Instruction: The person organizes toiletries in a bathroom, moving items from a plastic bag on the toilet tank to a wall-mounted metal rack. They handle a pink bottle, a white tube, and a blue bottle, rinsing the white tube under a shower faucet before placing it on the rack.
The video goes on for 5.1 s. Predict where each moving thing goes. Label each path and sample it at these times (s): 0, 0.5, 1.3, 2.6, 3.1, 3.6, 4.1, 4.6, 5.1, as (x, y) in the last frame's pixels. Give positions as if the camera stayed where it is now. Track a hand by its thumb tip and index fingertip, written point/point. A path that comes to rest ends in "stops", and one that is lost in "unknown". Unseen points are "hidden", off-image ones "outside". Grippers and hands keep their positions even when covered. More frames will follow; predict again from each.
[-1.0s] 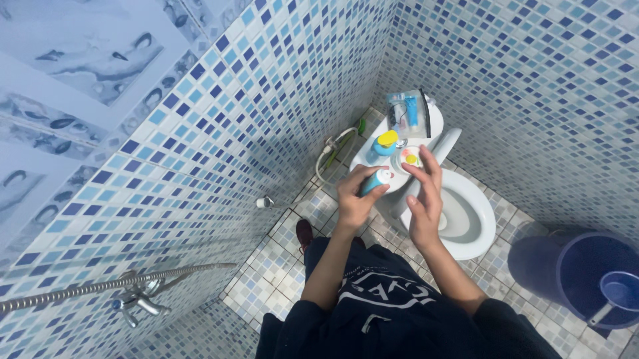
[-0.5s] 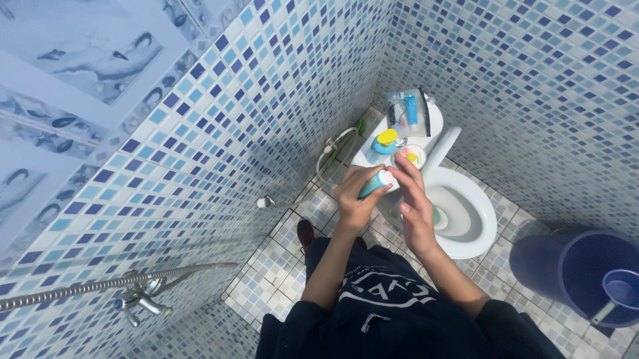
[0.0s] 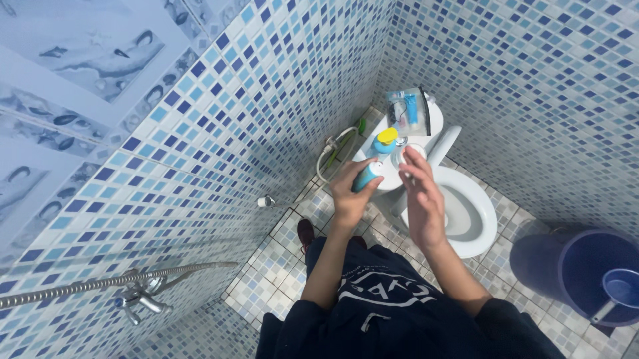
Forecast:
left hand: (381, 179)/(374, 160) (383, 183)/(383, 171) (382, 183)/(381, 168) (379, 176)/(372, 159) (383, 183)/(379, 171) stops
right hand: (418, 198)/(401, 169) (402, 202)/(395, 161) (378, 201)/(384, 172) (410, 197)/(393, 174) (388, 203)/(390, 164) (379, 201)/(384, 172) (398, 197)/(386, 166) (397, 196)/(390, 173) (412, 187)/(403, 159)

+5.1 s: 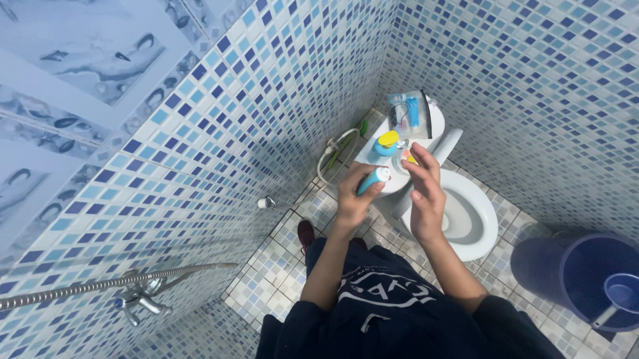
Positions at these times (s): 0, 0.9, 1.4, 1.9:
right hand: (411, 192)/(402, 164) (393, 193)/(396, 173) (397, 197)/(396, 165) (394, 205)/(387, 183)

